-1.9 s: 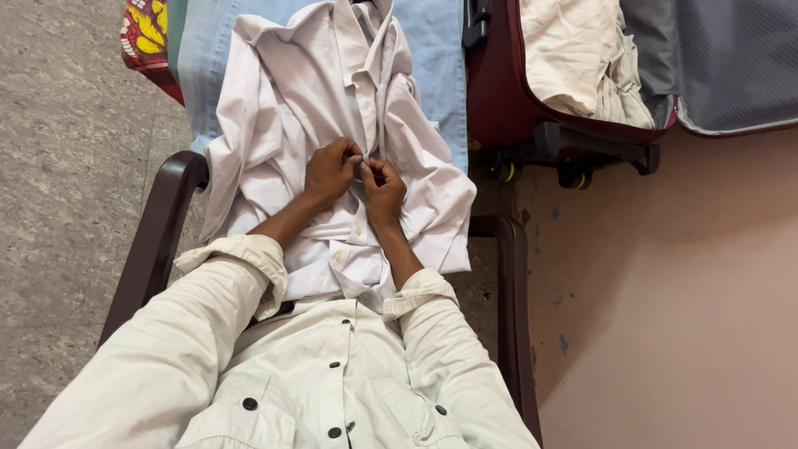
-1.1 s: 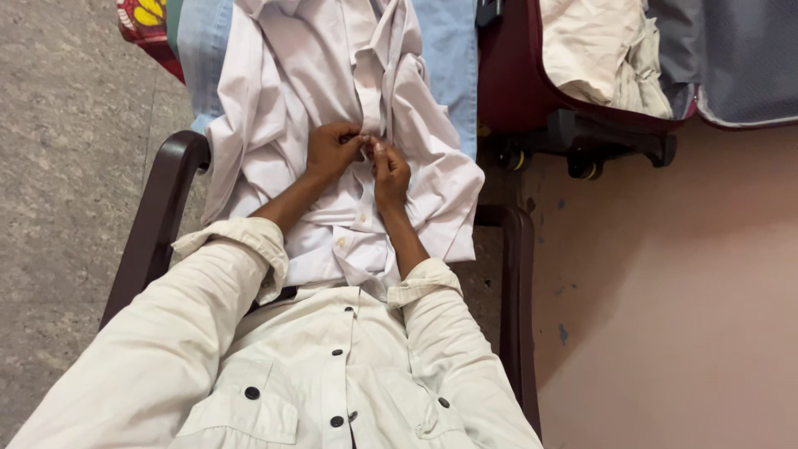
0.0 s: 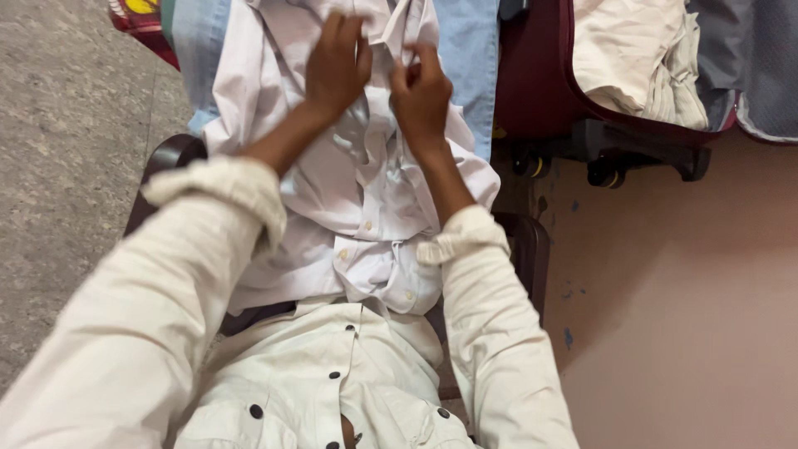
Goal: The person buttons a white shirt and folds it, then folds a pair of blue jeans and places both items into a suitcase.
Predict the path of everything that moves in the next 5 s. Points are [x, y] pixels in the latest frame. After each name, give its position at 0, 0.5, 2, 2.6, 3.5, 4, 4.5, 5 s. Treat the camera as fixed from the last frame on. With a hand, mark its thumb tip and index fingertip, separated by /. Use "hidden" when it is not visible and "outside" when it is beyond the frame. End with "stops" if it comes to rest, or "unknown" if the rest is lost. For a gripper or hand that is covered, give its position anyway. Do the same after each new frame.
left hand: [362, 43]/[364, 27] outside [387, 69]/[387, 70] [388, 65]/[386, 67] [383, 68]/[385, 67] [389, 64]/[385, 66] [387, 73]/[381, 74] [399, 82]/[398, 78]
right hand: [400, 67]/[407, 53] [429, 31]/[452, 16] [397, 71]/[402, 71] [399, 74]/[397, 69] [397, 77]/[394, 72] [394, 68]/[400, 69] [398, 79]/[398, 80] [407, 26]/[413, 71]

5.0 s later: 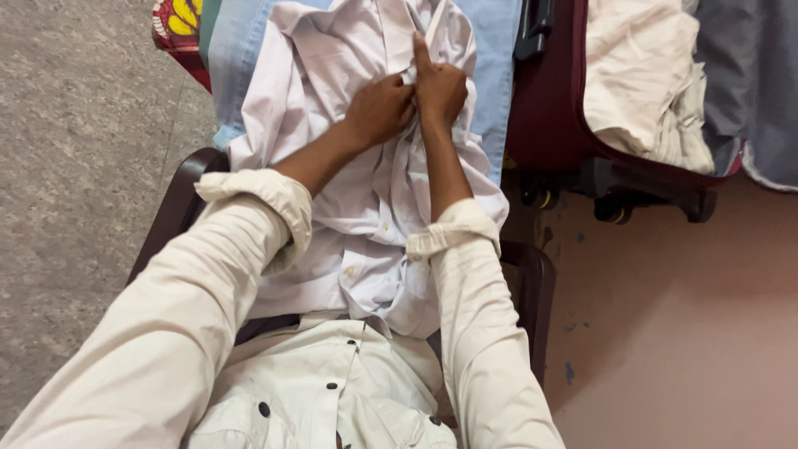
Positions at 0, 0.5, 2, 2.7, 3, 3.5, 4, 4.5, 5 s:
white button-up shirt: [374, 162] [375, 154] [353, 203] [355, 205] stops
left hand: [408, 100]/[406, 96] [404, 45]/[404, 36] [379, 162]/[382, 144] [377, 164]/[380, 152] [377, 166]/[377, 147] [389, 177]/[393, 159] [383, 153]/[377, 167] [373, 161]/[372, 173] [383, 175]/[368, 172]
right hand: [419, 47]/[422, 90] [442, 72]/[433, 81] [394, 166]/[397, 169] [381, 176]/[392, 166] [381, 179]/[385, 175] [407, 168]/[414, 161] [394, 181]/[395, 179] [383, 195]/[380, 190] [461, 141]/[460, 143]

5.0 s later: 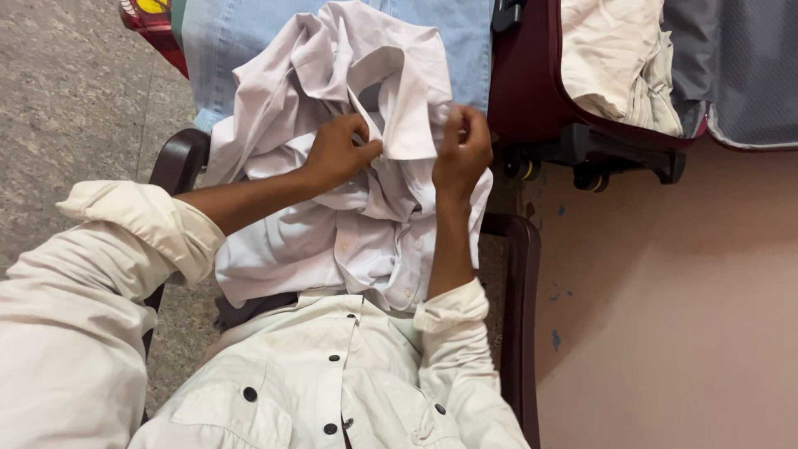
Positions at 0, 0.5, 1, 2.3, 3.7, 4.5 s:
white button-up shirt: [352, 181] [362, 188] [373, 176] [362, 74] [373, 100] [365, 108]
left hand: [379, 145]/[364, 144] [390, 141]/[377, 132] [393, 77]/[370, 63] unknown
right hand: [453, 106]/[451, 110] [439, 119]/[447, 91] [506, 84]/[536, 70] outside [478, 171]/[478, 169] [449, 238]/[467, 218]

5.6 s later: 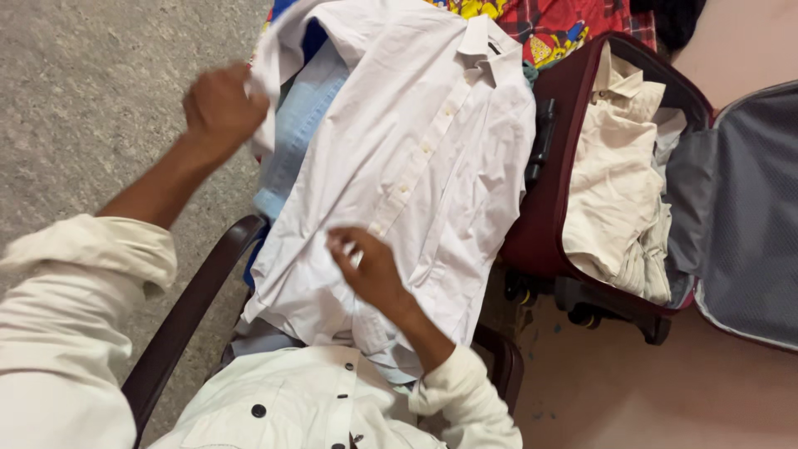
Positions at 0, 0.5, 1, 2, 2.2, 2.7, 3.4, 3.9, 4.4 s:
white button-up shirt: [401, 187] [387, 184] [393, 189] [397, 182] [393, 175] [388, 176] [383, 179] [393, 178] [389, 170]
left hand: [260, 93]/[247, 82] [309, 92]/[312, 82] [370, 44]/[362, 24] [284, 188]/[275, 193] [293, 161]/[276, 166] [268, 182]/[252, 175] [245, 230]/[234, 210] [302, 287]/[311, 263] [303, 289]/[305, 274]
right hand: [323, 245]/[329, 224] [340, 26]/[359, 3] [687, 3]/outside [360, 273]/[367, 252] [336, 270]/[351, 238] [354, 269]/[351, 241] [349, 269]/[350, 243] [391, 30]/[392, 52] [343, 62]/[351, 52]

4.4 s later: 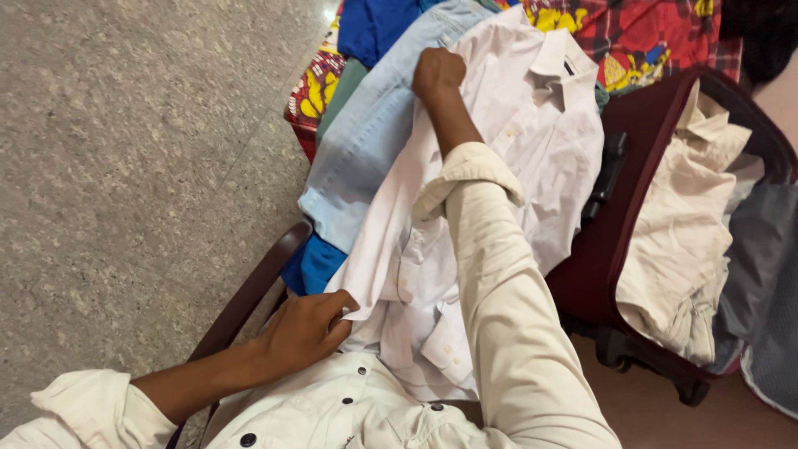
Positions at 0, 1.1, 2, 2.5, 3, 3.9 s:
white button-up shirt: [449, 206] [467, 231] [473, 215] [472, 217] [465, 207] [476, 230]
left hand: [348, 323]/[351, 308] [355, 291]/[349, 251] [333, 321]/[328, 291] [339, 299]/[328, 258] [338, 307]/[332, 290] [353, 324]/[359, 300]
right hand: [419, 78]/[428, 69] [543, 94]/[550, 96] [550, 48]/[559, 43] [574, 60]/[581, 54] [546, 23]/[555, 25] [547, 289]/[551, 278]

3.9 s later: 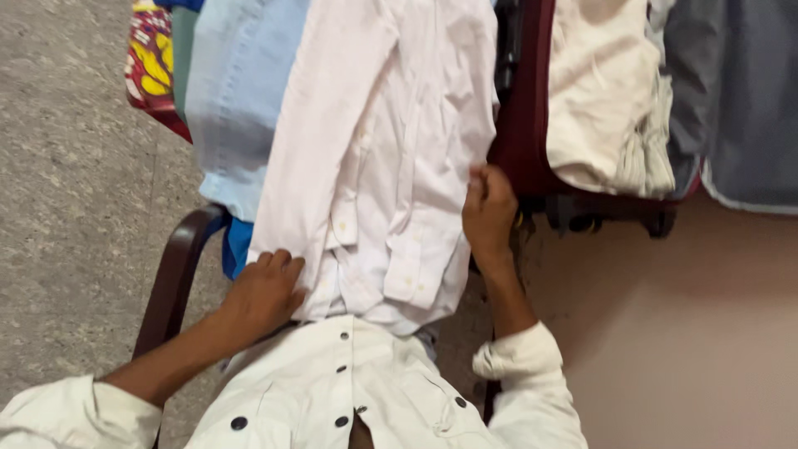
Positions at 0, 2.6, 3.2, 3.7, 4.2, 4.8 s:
white button-up shirt: [380, 150] [369, 148] [338, 171] [365, 201] [360, 190] [358, 188]
left hand: [301, 293]/[297, 268] outside [300, 219]/[270, 197] [321, 255]/[319, 223] [315, 309]/[301, 287] [294, 303]/[347, 291]
right hand: [476, 179]/[475, 167] [341, 316]/[339, 266] [366, 242]/[364, 231] [430, 273]/[417, 247] [396, 300]/[403, 285] [410, 299]/[387, 282]

